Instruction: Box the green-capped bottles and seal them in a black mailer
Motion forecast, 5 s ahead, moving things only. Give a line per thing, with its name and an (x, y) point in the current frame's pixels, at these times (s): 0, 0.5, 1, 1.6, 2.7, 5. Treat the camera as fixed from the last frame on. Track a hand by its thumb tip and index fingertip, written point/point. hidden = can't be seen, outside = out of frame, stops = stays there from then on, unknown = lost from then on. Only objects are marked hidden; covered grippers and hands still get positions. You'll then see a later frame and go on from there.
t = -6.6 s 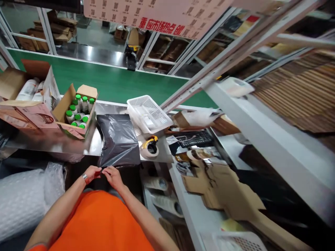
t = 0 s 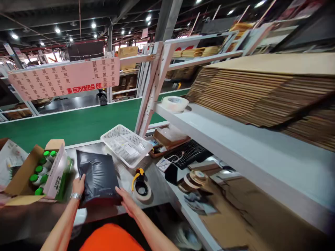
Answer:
black plastic mailer: (98, 177) (103, 187) (96, 188) (103, 188) (101, 189) (98, 195)
yellow tape dispenser with tape roll: (141, 187) (141, 187) (141, 187) (141, 187) (141, 187) (93, 179)
left hand: (86, 172)/(88, 181) (96, 194)/(103, 192) (97, 194)/(101, 188) (93, 198)/(91, 179) (110, 200)/(96, 180) (72, 185)/(75, 189)

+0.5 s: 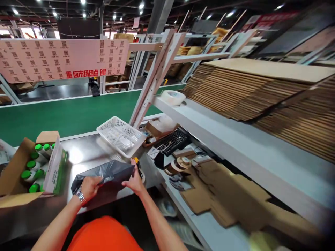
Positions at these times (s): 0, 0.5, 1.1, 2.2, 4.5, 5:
black plastic mailer: (104, 178) (97, 180) (103, 178) (102, 180) (100, 186) (100, 186)
yellow tape dispenser with tape roll: (138, 171) (138, 171) (138, 171) (138, 171) (100, 173) (104, 175)
left hand: (98, 185)/(104, 183) (101, 185)/(104, 179) (95, 189)/(91, 171) (112, 189)/(97, 172) (72, 179)/(76, 182) (78, 185)/(81, 182)

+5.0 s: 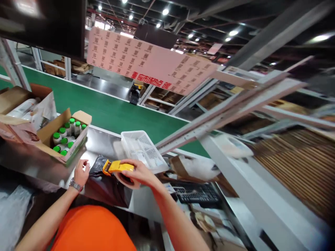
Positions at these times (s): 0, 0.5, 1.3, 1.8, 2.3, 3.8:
black plastic mailer: (106, 178) (106, 178) (104, 175) (101, 167) (111, 157) (107, 165)
yellow tape dispenser with tape roll: (121, 172) (131, 177) (141, 205) (136, 196) (131, 184) hidden
left hand: (91, 166)/(92, 164) (117, 197)/(122, 191) (87, 155)/(93, 158) (90, 140)/(91, 145) (118, 184)/(126, 172) (131, 160)/(127, 155)
right hand: (122, 171)/(119, 164) (134, 184)/(128, 171) (145, 219)/(142, 208) (142, 197)/(138, 189) (137, 182)/(132, 181) unknown

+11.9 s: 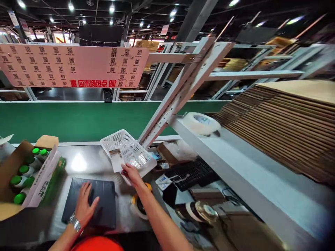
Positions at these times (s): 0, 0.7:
black plastic mailer: (91, 202) (82, 197)
white shipping label: (118, 162) (97, 211)
left hand: (96, 196)/(93, 184) (105, 229)/(105, 225)
right hand: (119, 162)/(120, 167) (105, 240)/(106, 234)

